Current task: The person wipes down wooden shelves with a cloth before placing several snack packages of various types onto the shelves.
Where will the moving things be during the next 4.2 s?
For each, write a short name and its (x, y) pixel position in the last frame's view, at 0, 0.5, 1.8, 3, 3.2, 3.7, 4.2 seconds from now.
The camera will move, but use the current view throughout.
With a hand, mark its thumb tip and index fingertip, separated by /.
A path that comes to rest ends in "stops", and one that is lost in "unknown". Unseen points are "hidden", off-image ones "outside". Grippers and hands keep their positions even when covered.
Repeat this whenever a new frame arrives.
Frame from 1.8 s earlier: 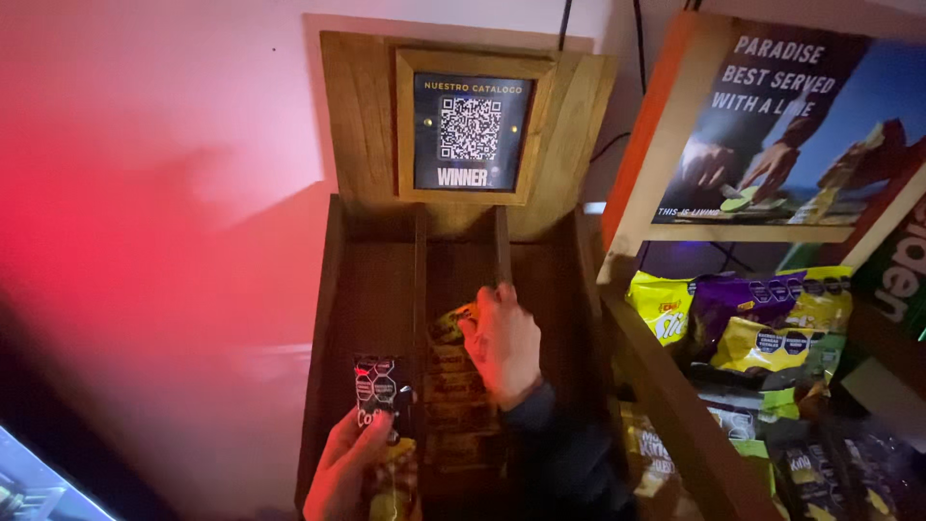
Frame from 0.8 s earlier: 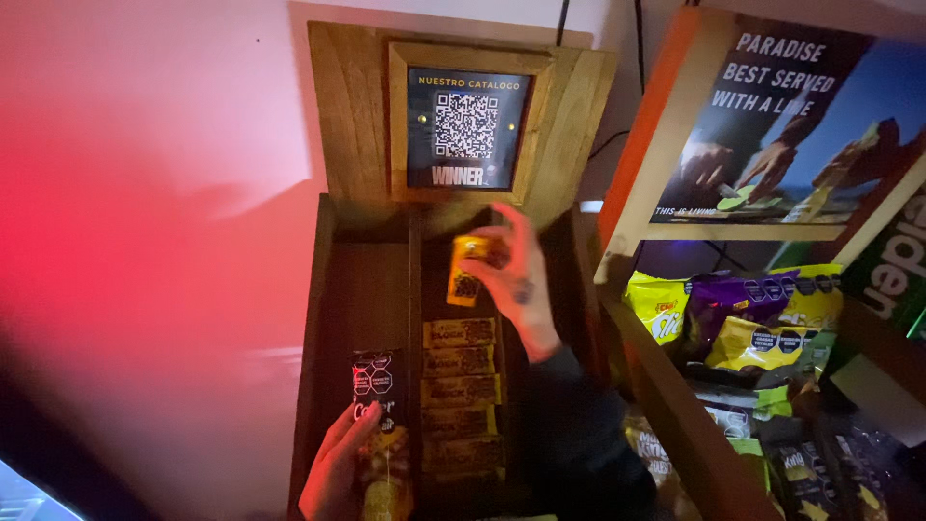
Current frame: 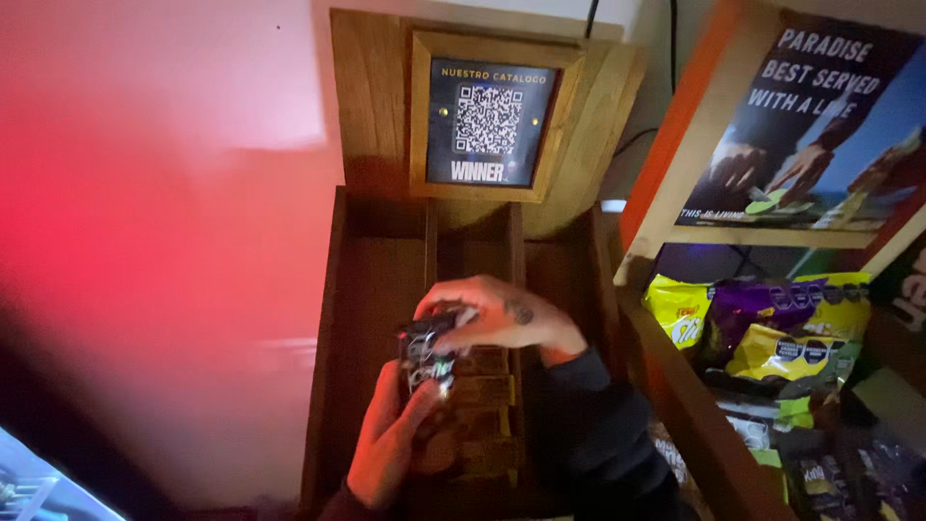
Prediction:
dark Cofler chocolate bar: (430, 379) (599, 384) (553, 413) (571, 411) (586, 411) (586, 411) hidden
left hand: (429, 386)/(431, 365) (475, 431)/(475, 400) (469, 436)/(471, 409) (470, 466)/(474, 439) (469, 481)/(473, 453) outside outside
right hand: (441, 348)/(423, 324) (603, 347)/(590, 325) (569, 361)/(557, 357) (587, 357)/(573, 340) (614, 407)/(603, 375) outside outside

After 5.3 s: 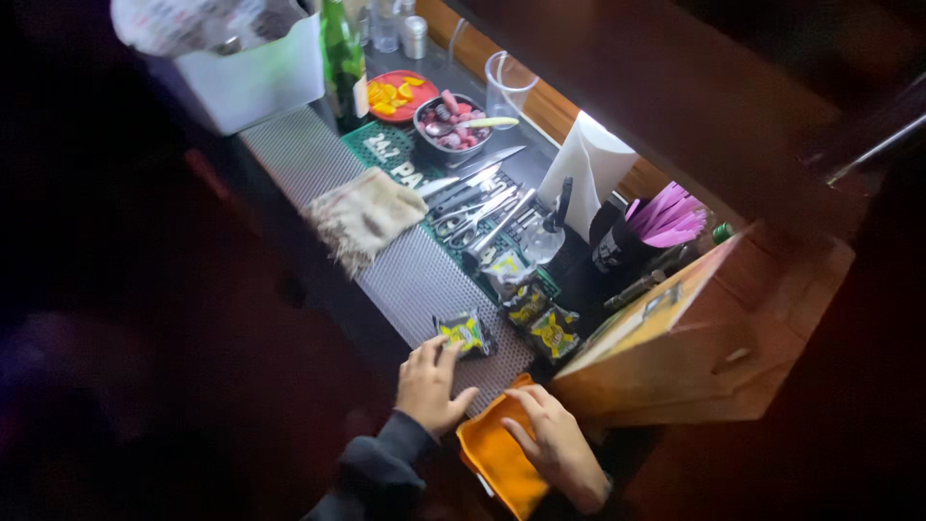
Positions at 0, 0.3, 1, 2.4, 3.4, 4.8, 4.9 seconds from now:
bunch of black and yellow snack packets: (463, 334) (475, 335) (399, 243) (427, 324) (428, 315) (429, 280) (442, 273)
black and yellow snack packet: (525, 304) (525, 304) (521, 303) (490, 291) (484, 312) (433, 316) (453, 316)
left hand: (475, 394)/(462, 343) (468, 368)/(478, 314) (412, 269)/(421, 247) (458, 319)/(465, 330) (471, 303)/(455, 304) (457, 273)/(447, 259) (452, 274)/(453, 250)
right hand: (502, 422)/(503, 395) (497, 400)/(506, 381) (494, 294)/(550, 285) (479, 302)/(491, 303) (460, 318)/(502, 318) (423, 323)/(438, 302) (450, 312)/(467, 300)

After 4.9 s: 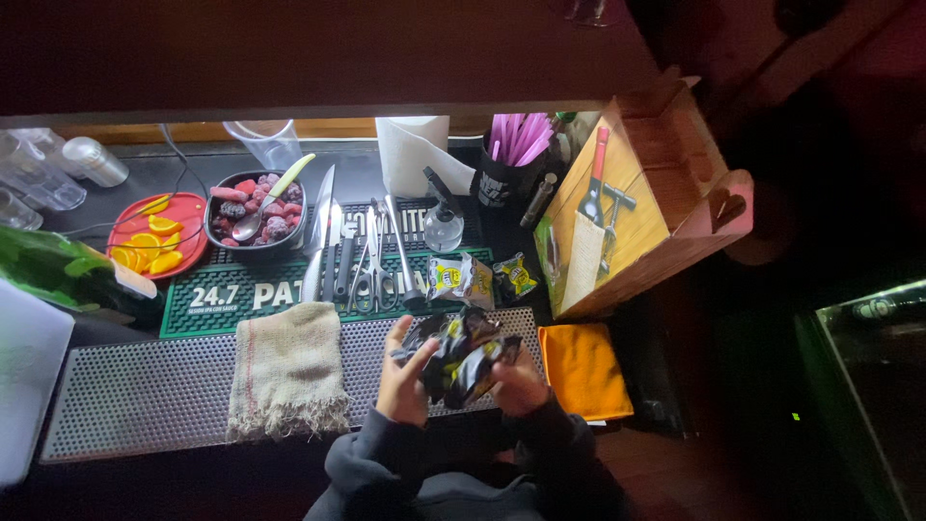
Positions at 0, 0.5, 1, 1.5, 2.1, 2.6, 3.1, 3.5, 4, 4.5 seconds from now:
bunch of black and yellow snack packets: (438, 352) (430, 353) (539, 381) (721, 383) outside outside outside outside outside outside
black and yellow snack packet: (482, 369) (507, 368) (587, 424) (814, 402) outside outside outside outside outside outside
left hand: (432, 338)/(398, 316) (454, 367)/(401, 322) (557, 412)/(548, 376) (712, 376)/(699, 386) outside/(885, 364) outside outside outside outside unknown
right hand: (480, 371)/(474, 345) (520, 353)/(511, 354) (605, 421)/(573, 401) (854, 411)/(799, 377) outside outside outside outside outside unknown

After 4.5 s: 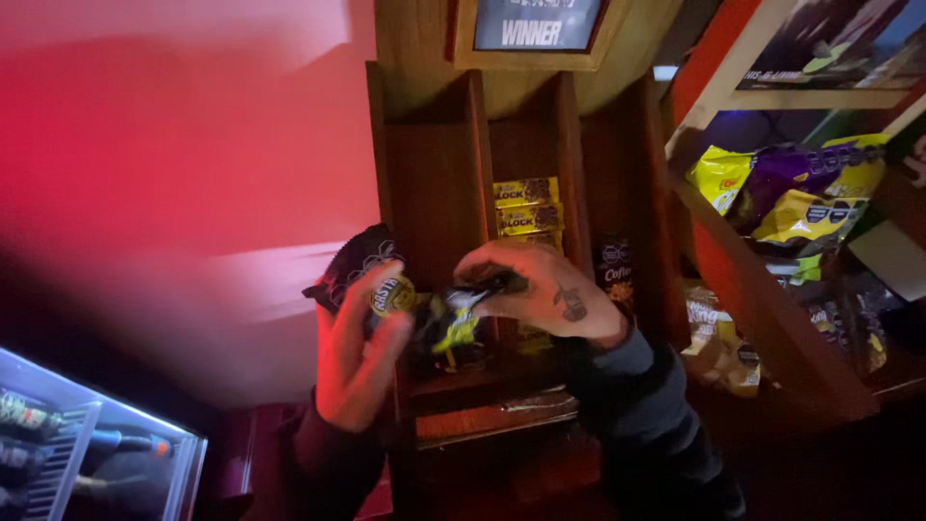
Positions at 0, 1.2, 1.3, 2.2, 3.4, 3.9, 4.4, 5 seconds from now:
bunch of black and yellow snack packets: (369, 282) (441, 309) (436, 310) (437, 312) (437, 312) (437, 312) hidden hidden
left hand: (409, 322)/(398, 273) (444, 323)/(439, 305) (467, 363)/(443, 344) (434, 318)/(407, 285) (500, 367)/(506, 286) outside outside outside
right hand: (468, 311)/(453, 276) (480, 330)/(483, 299) (482, 331)/(482, 308) (478, 329)/(489, 309) (574, 400)/(586, 343) outside outside outside

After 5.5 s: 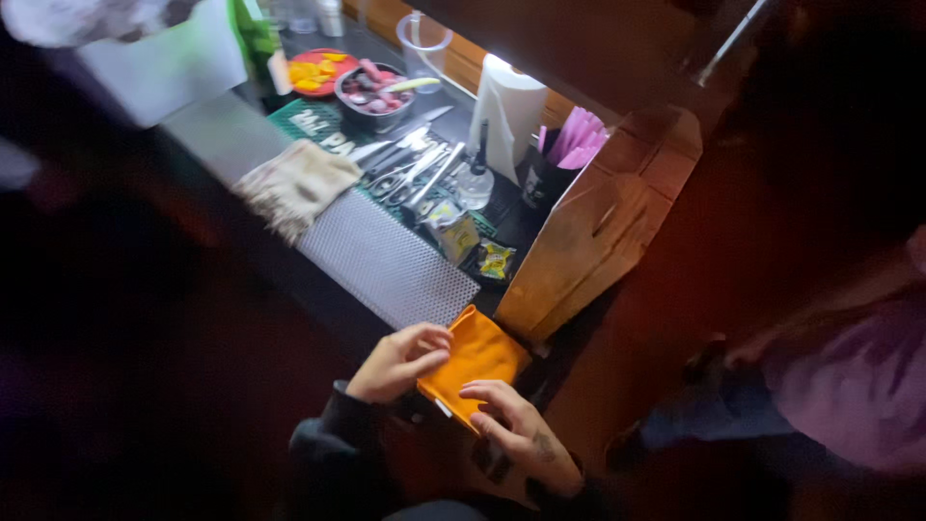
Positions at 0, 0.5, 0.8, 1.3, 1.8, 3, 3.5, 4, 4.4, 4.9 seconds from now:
black and yellow snack packet: (495, 260) (499, 258) (508, 270) (504, 265) (474, 325) (731, 382) (802, 395) (786, 443) (707, 452) outside
white and yellow Rasta packet: (441, 217) (450, 208) (454, 209) (460, 212) (432, 211) (703, 347) (720, 434) (689, 458) outside outside
white and yellow Rasta packet: (457, 239) (466, 247) (471, 252) (476, 250) hidden hidden hidden hidden hidden hidden
left hand: (445, 357)/(450, 340) (464, 255)/(454, 229) (468, 257)/(458, 236) (465, 259)/(458, 236) (418, 268)/(459, 262) (601, 403)/(586, 413) (683, 444)/(660, 397) (651, 450)/(621, 405) (598, 496)/(541, 452) outside
right hand: (472, 416)/(458, 396) (461, 270)/(486, 253) (480, 272)/(508, 250) (481, 263)/(500, 252) (447, 337)/(492, 306) (787, 432)/(745, 356) (845, 433)/(807, 370) (843, 478)/(786, 404) (779, 505)/(689, 421) outside

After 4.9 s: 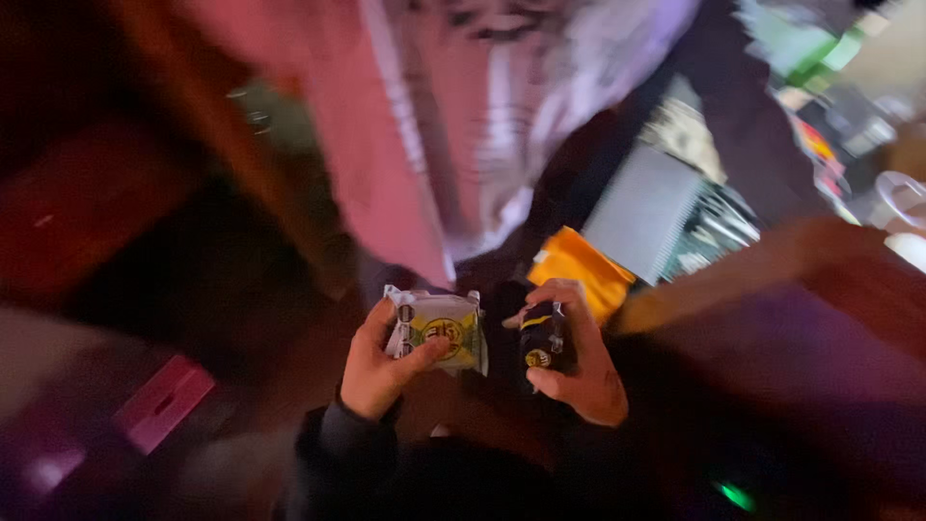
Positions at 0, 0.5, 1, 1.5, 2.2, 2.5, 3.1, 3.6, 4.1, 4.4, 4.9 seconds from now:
black and yellow snack packet: (546, 342) (257, 394) (59, 355) outside outside outside outside outside outside outside outside
white and yellow Rasta packet: (437, 331) (157, 443) outside outside outside outside outside outside outside outside outside
white and yellow Rasta packet: hidden (89, 417) outside outside outside outside outside stops
left hand: (450, 346)/(432, 315) (199, 470)/(142, 441) outside outside outside outside unknown
right hand: (526, 375)/(534, 300) (216, 447)/(175, 387) outside outside outside outside outside outside outside outside outside

